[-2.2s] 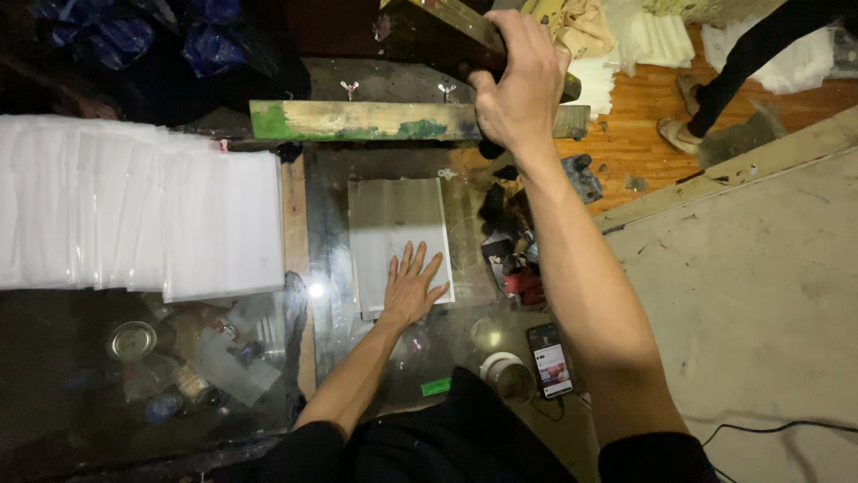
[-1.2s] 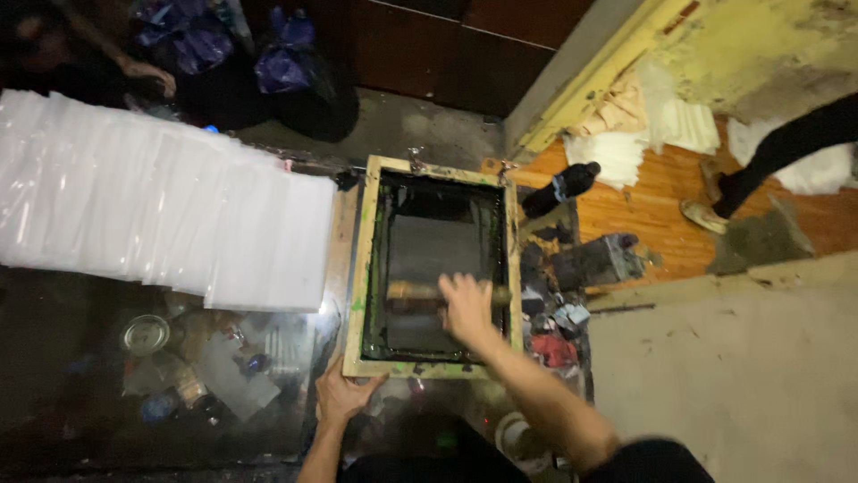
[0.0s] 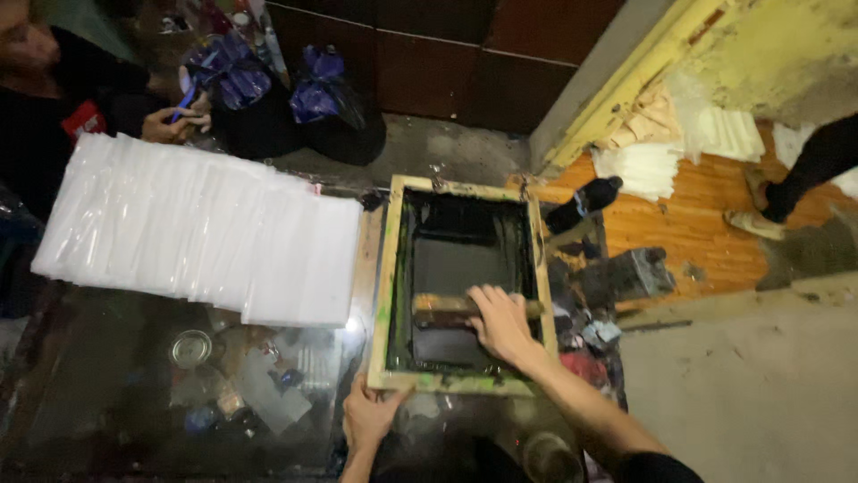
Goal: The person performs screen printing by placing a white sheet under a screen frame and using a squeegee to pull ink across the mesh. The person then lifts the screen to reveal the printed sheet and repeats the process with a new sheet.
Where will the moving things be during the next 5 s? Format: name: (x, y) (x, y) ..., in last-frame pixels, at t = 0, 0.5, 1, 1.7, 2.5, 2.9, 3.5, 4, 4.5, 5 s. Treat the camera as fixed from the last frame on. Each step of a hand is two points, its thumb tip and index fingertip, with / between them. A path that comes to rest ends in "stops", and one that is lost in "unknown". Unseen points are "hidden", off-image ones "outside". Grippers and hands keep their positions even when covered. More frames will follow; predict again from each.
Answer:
wooden screen printing frame: (464, 286) (516, 215) (535, 179) (544, 174) (514, 190) (516, 200) (457, 287) (457, 277) stops
wooden squeegee: (476, 311) (568, 163) (575, 114) (585, 112) (570, 126) (571, 134) (470, 214) (472, 332) (464, 281) (473, 315)
white plastic sheet: hidden (460, 299) (295, 364) (195, 406) (195, 406) (195, 406) (195, 406) hidden hidden hidden
white plastic sheet: hidden hidden hidden (309, 255) (452, 297) (459, 297) hidden hidden hidden hidden
left hand: (407, 385)/(380, 383) (407, 322)/(399, 331) (240, 417)/(240, 421) (311, 324)/(300, 290) (487, 341)/(483, 312) (490, 331)/(476, 297) (406, 386)/(387, 378) (404, 386)/(374, 371) (399, 391)/(363, 372) (405, 376)/(380, 377)
right hand: (473, 317)/(471, 292) (578, 192)/(579, 147) (577, 145)/(590, 97) (572, 135)/(596, 93) (559, 149)/(583, 107) (571, 174)/(589, 124) (461, 233)/(464, 208) (466, 353)/(466, 320) (461, 300)/(459, 273) (472, 326)/(471, 297)

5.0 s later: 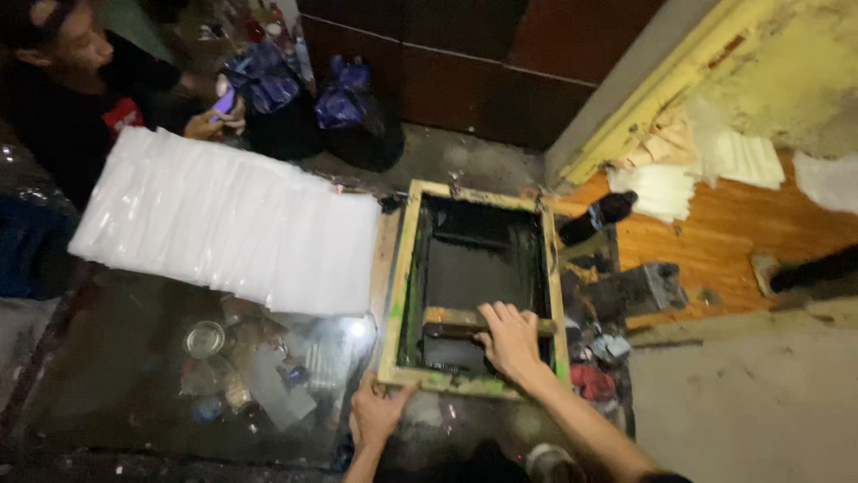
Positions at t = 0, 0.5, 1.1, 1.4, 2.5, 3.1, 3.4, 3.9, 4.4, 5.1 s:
wooden screen printing frame: (475, 288) (531, 226) (559, 176) (559, 193) (535, 189) (534, 194) (481, 283) (468, 290) stops
wooden squeegee: (485, 326) (579, 175) (591, 113) (592, 129) (584, 128) (584, 135) (498, 339) (471, 246) (473, 343) (490, 227)
white plastic sheet: hidden (472, 312) (256, 364) (224, 394) (224, 394) hidden hidden hidden hidden hidden
white plastic sheet: hidden hidden hidden (331, 254) (466, 305) (469, 304) hidden hidden hidden hidden
left hand: (415, 383)/(391, 381) (417, 340)/(409, 355) (212, 430)/(204, 443) (340, 310)/(315, 281) (493, 356)/(491, 326) (496, 351)/(493, 319) (419, 375)/(399, 357) (417, 391)/(391, 381) stops
right hand: (484, 337)/(484, 309) (587, 211)/(595, 166) (594, 137)/(616, 106) (587, 152)/(609, 123) (575, 154)/(601, 122) (581, 169)/(601, 134) (516, 340)/(499, 318) (477, 254)/(463, 241) (481, 347)/(472, 324) (489, 240)/(485, 215)

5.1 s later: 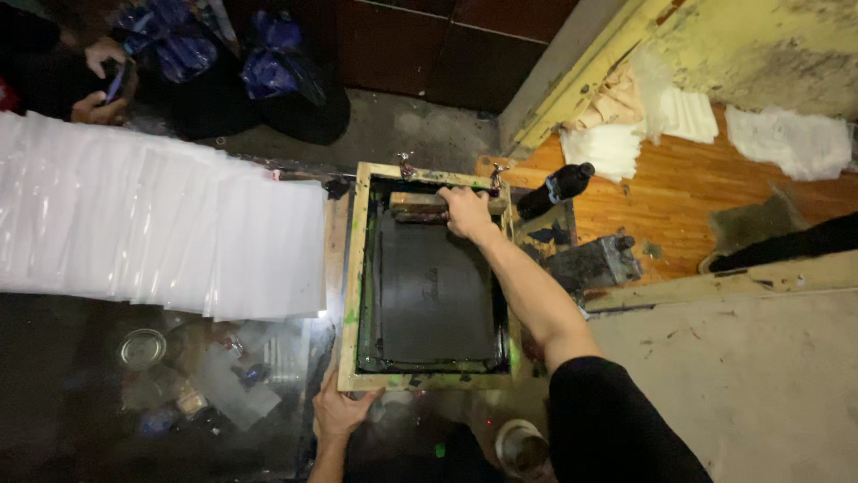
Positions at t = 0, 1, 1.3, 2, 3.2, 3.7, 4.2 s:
wooden screen printing frame: (432, 278) (428, 273) (427, 277) (481, 215) (491, 202) hidden hidden
wooden squeegee: (446, 207) (437, 243) (434, 246) (531, 168) (555, 167) hidden hidden
white plastic sheet: hidden hidden hidden (429, 288) (429, 288) (413, 293) (192, 386)
left hand: (381, 387)/(349, 370) (378, 391)/(344, 386) (381, 384)/(346, 380) (378, 334)/(370, 340) (380, 343)/(376, 346) (354, 346)/(352, 349) (115, 465)/(103, 471)
right hand: (446, 220)/(441, 194) (433, 266)/(436, 240) (432, 272)/(432, 242) (541, 213)/(551, 161) (547, 168)/(566, 154) unknown

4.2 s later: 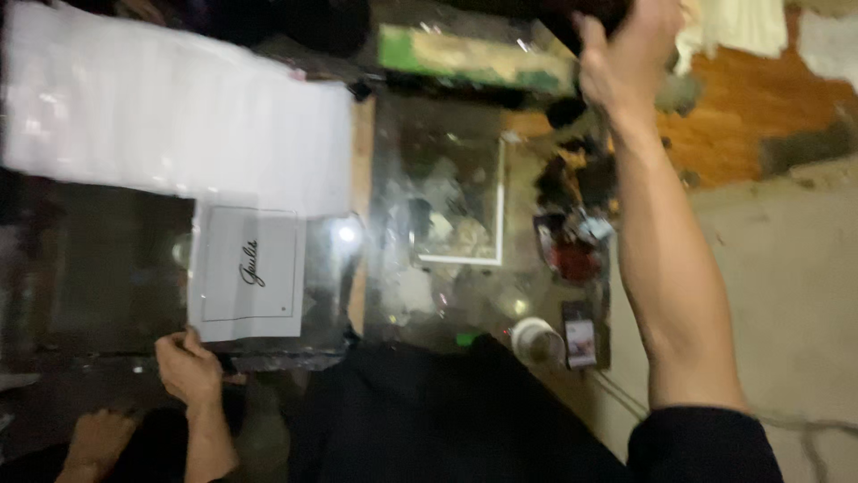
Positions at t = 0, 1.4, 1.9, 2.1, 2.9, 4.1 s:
wooden screen printing frame: hidden (530, 71) (524, 74) (526, 69) (458, 174) (451, 171)
wooden squeegee: hidden outside outside outside (473, 260) (464, 235)
white plastic sheet: (248, 266) (174, 282) (174, 282) (174, 282) (174, 282) hidden
left hand: (189, 331)/(180, 335) (483, 210)/(483, 201) (494, 237)/(482, 199) (493, 239)/(482, 200) (406, 283)/(381, 266) (405, 279)/(372, 280)

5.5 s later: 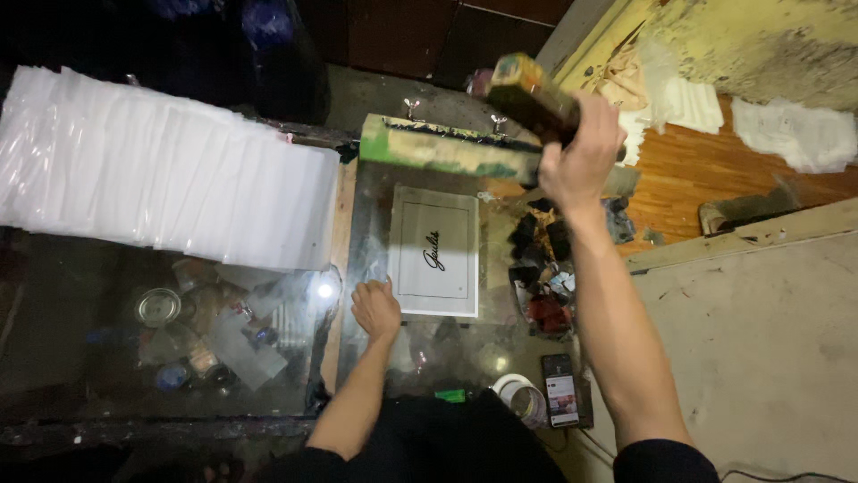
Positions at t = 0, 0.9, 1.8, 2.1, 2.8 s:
wooden screen printing frame: (496, 156) (509, 131) (493, 134) (491, 135) (431, 235)
wooden squeegee: (547, 105) (552, 64) (542, 72) (540, 72) (451, 238)
white plastic sheet: hidden (291, 209) (432, 253) (432, 254) hidden
left hand: (387, 281)/(382, 286) (323, 257)/(304, 224) (464, 303)/(457, 273) (466, 303)/(458, 273) (381, 335)/(366, 328)
right hand: (554, 140)/(565, 106) (561, 105)/(579, 65) (550, 111)/(571, 64) (550, 112)/(570, 69) (460, 244)/(447, 229)

